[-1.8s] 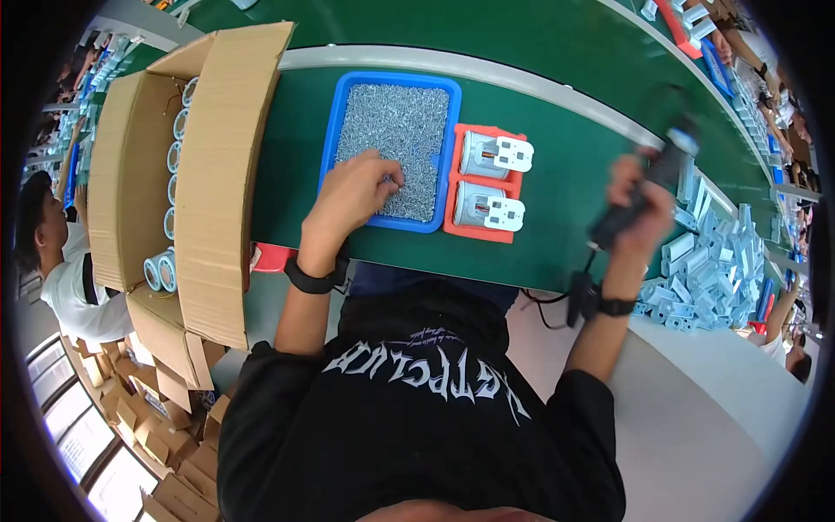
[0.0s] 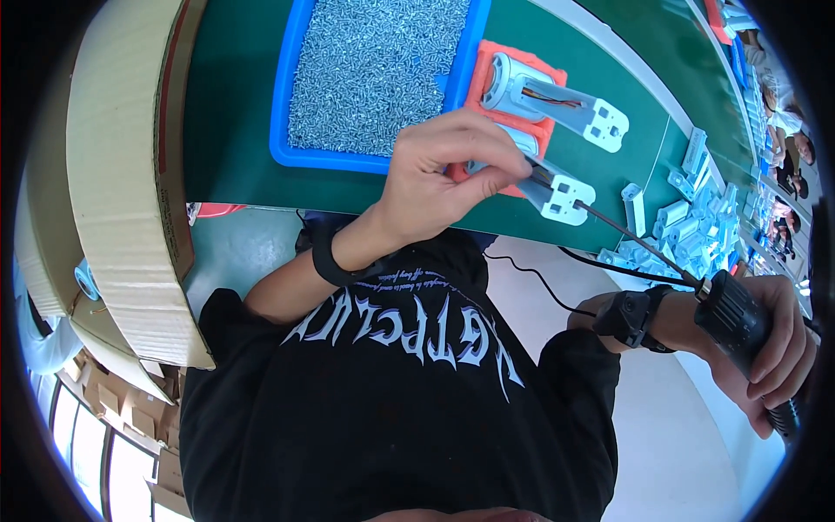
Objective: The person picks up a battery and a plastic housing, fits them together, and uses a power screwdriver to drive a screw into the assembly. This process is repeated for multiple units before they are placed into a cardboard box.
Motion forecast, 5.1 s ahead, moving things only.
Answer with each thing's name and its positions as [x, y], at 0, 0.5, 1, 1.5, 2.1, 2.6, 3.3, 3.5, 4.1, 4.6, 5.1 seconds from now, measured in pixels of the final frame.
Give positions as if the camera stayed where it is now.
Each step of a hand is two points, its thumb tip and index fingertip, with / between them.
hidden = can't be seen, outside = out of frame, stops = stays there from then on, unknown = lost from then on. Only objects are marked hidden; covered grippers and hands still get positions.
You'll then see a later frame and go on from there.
black power screwdriver: [744, 333] [746, 327] [739, 334] [712, 328] [706, 305] [739, 325] [744, 321] [739, 319] [705, 311] [707, 289] [741, 319]
left hand: [516, 186]/[523, 178] [510, 177]/[533, 178] [486, 153]/[502, 142] [407, 120]/[408, 116] [491, 148]/[496, 143] [505, 159]/[513, 152] [509, 171]/[516, 163] [510, 175]/[517, 165] [404, 112]/[404, 110] [492, 147]/[499, 138] [509, 162]/[515, 144]
right hand: [770, 430]/[773, 401] [770, 432]/[774, 398] [746, 461]/[764, 413] [694, 435]/[732, 411] [688, 408]/[738, 391] [742, 448]/[779, 411] [752, 440]/[786, 400] [749, 446]/[780, 403] [707, 425]/[736, 393] [703, 413]/[736, 372] [748, 442]/[781, 403]

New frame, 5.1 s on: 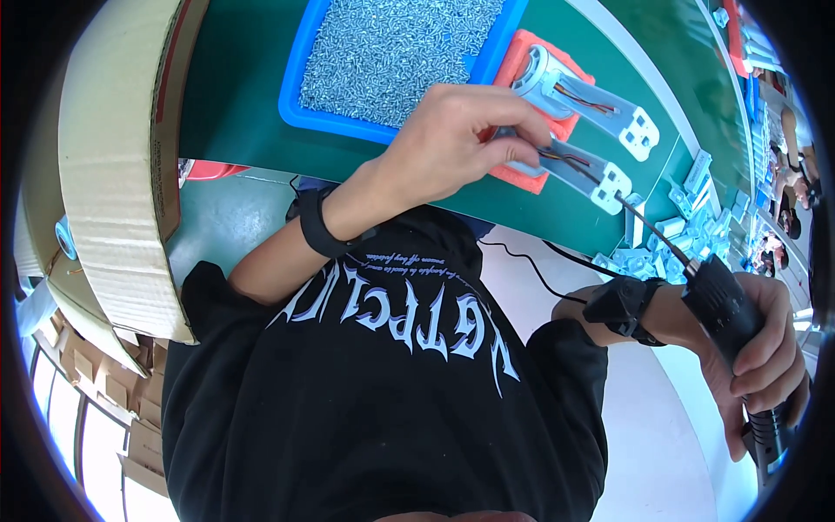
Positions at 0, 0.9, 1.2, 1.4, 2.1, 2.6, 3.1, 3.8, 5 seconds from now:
black power screwdriver: [737, 333] [731, 349] [717, 345] [704, 340] [690, 341] [720, 367] [767, 368] [769, 317] [755, 266]
light blue cylinder with attached housing: [564, 163] [557, 179] [545, 164] [545, 164] [544, 170] [552, 172] [544, 168] stops
light blue cylinder with attached housing: [581, 97] [581, 97] [581, 97] [581, 97] [581, 97] [581, 97] [590, 121] [589, 125] [578, 99]
left hand: [528, 151]/[537, 134] [528, 175]/[543, 174] [479, 131]/[490, 112] [422, 117]/[422, 107] [515, 137]/[518, 131] [519, 137]/[527, 131] [576, 104]/[592, 98] [576, 115]/[593, 111] [438, 87]/[442, 76]
right hand: [737, 450]/[770, 415] [734, 456]/[764, 425] [711, 465]/[740, 432] [689, 457]/[725, 431] [685, 480]/[727, 466] [727, 459]/[753, 441] unknown

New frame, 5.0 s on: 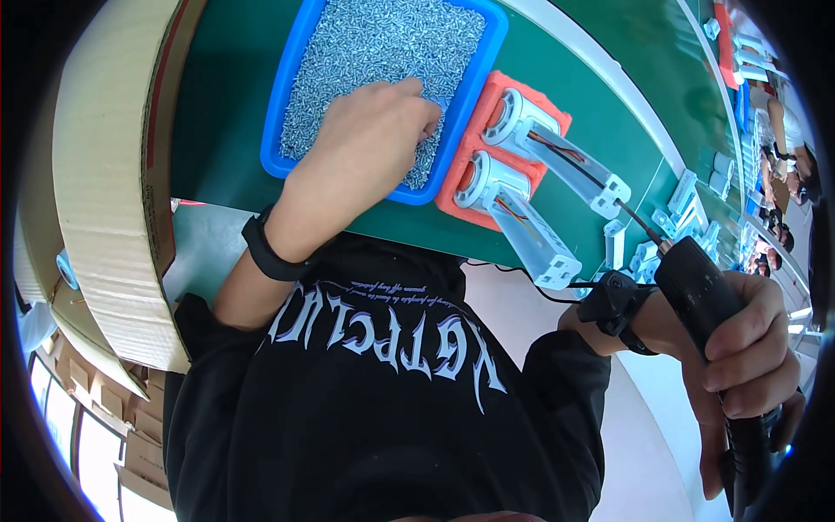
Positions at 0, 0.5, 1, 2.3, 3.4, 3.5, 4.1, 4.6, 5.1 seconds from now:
black power screwdriver: [718, 324] [715, 315] [718, 307] [745, 331] [730, 319] [728, 317] [729, 307] [731, 304] [733, 292]
light blue cylinder with attached housing: [551, 146] [551, 146] [551, 146] [566, 156] [555, 142] [555, 142] [555, 142] [561, 141] [565, 141]
left hand: [415, 129]/[420, 117] [419, 113]/[418, 107] [424, 116]/[419, 116] [537, 144]/[558, 137] [406, 138]/[411, 132] [411, 132]/[415, 129] [513, 127]/[526, 118] [529, 118]/[541, 111] [525, 127]/[536, 113]
right hand: [700, 427]/[727, 403] [702, 425]/[730, 392] [687, 448]/[727, 379] [733, 449]/[770, 411] [696, 488]/[756, 452] [696, 485]/[762, 448] [695, 482]/[764, 439] unknown

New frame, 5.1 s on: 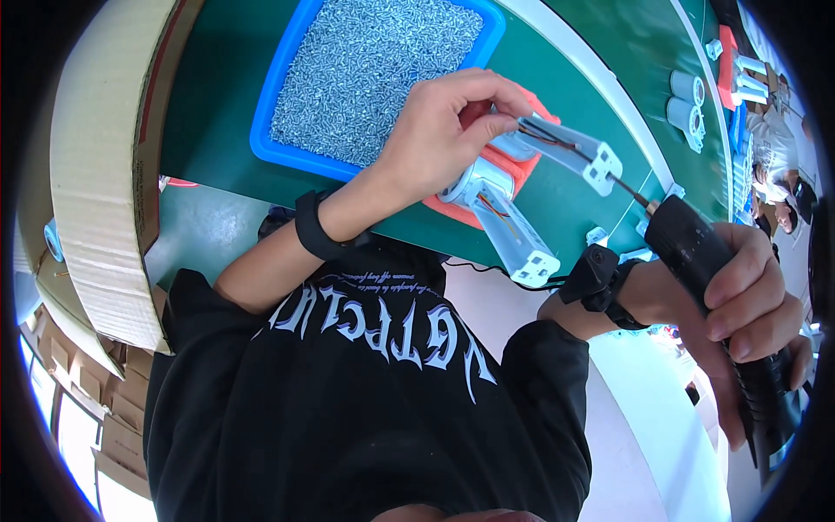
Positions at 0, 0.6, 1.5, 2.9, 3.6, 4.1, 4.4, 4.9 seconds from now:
black power screwdriver: [718, 284] [730, 313] [707, 341] [677, 181] [544, 152] [551, 158] stops
light blue cylinder with attached housing: [496, 213] [496, 213] [496, 213] [496, 213] [682, 80] [717, 54] outside outside
light blue cylinder with attached housing: [548, 138] [560, 159] [550, 159] [545, 134] [687, 49] [719, 34] outside hidden
left hand: [508, 122]/[519, 108] [528, 139]/[552, 134] [517, 169]/[554, 135] [469, 184]/[523, 159] unknown
right hand: [712, 457]/[772, 389] [728, 438]/[765, 389] [693, 472]/[736, 433] [677, 159]/[668, 157] [532, 148]/[537, 127] [541, 162]/[538, 125] [532, 174]/[539, 134] [535, 159]/[539, 130]

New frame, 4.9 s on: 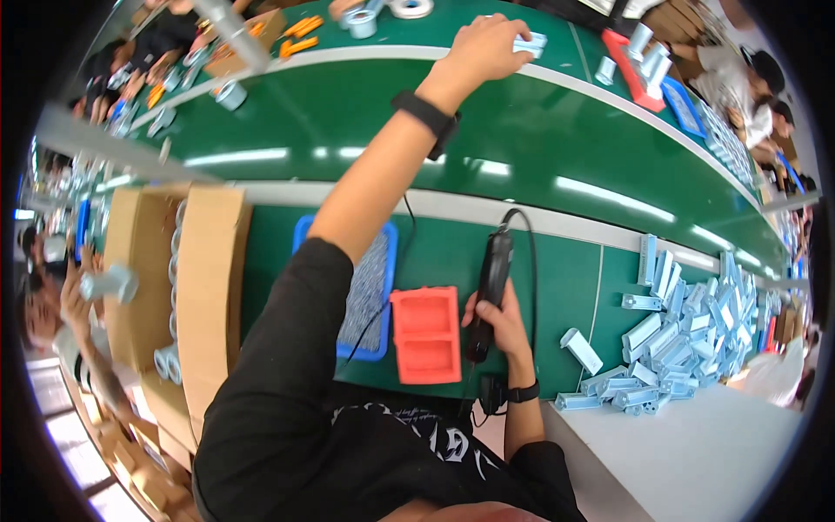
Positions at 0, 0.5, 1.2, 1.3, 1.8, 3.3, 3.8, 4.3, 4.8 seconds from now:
black power screwdriver: [491, 295] [508, 266] [513, 257] [519, 265] [535, 255] [511, 305] stops
light blue cylinder with attached housing: [519, 47] [476, 68] [476, 68] [476, 68] [476, 68] hidden hidden hidden hidden
light blue cylinder with attached housing: [524, 37] [475, 54] [475, 54] [475, 54] [475, 54] hidden hidden hidden hidden
light blue cylindrical battery unit with wires: hidden hidden hidden hidden hidden [402, 312] [433, 299] [435, 304] [420, 306]
light blue cylindrical battery unit with wires: hidden hidden hidden hidden hidden [485, 364] [420, 355] [422, 351] [413, 350]
left hand: [524, 61]/[523, 40] [244, 418]/[210, 368] [189, 363]/[180, 333] [185, 363]/[177, 328] [184, 360]/[181, 323] [406, 330]/[399, 271] [431, 293]/[433, 256] [422, 312]/[442, 282] [411, 324]/[420, 292]
right hand: [475, 305]/[479, 279] [486, 276]/[496, 258] [489, 257]/[507, 235] [495, 265]/[506, 250] [511, 264]/[544, 238] [471, 363]/[509, 332] [433, 366]/[445, 333] [428, 367]/[431, 326] [418, 369]/[423, 337]

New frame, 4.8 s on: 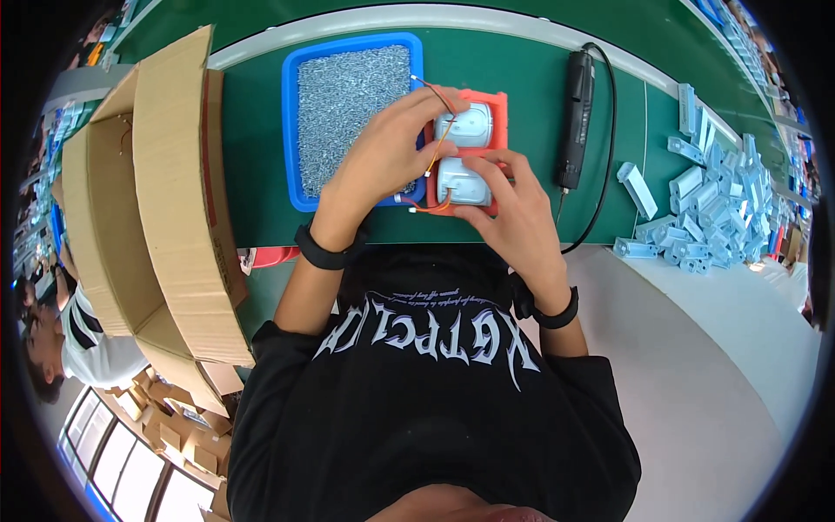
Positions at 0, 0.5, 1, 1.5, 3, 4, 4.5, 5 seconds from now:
light blue plastic housing: [637, 191] [637, 191] [623, 189] [594, 172] [534, 139] [492, 113] [479, 110] [475, 107]
left hand: [454, 150]/[462, 108] [452, 140]/[464, 114] [465, 133]/[478, 115] [485, 132]/[499, 119] [468, 136]/[478, 98] [467, 149]/[458, 101] [467, 145]/[460, 100] [425, 133]/[434, 101]
right hand: [468, 210]/[473, 164] [479, 198]/[484, 158] [623, 197]/[635, 173] [608, 189]/[613, 158] [498, 151]/[507, 105] [485, 139]/[483, 102] [485, 132]/[480, 100] [631, 57]/[641, 40]

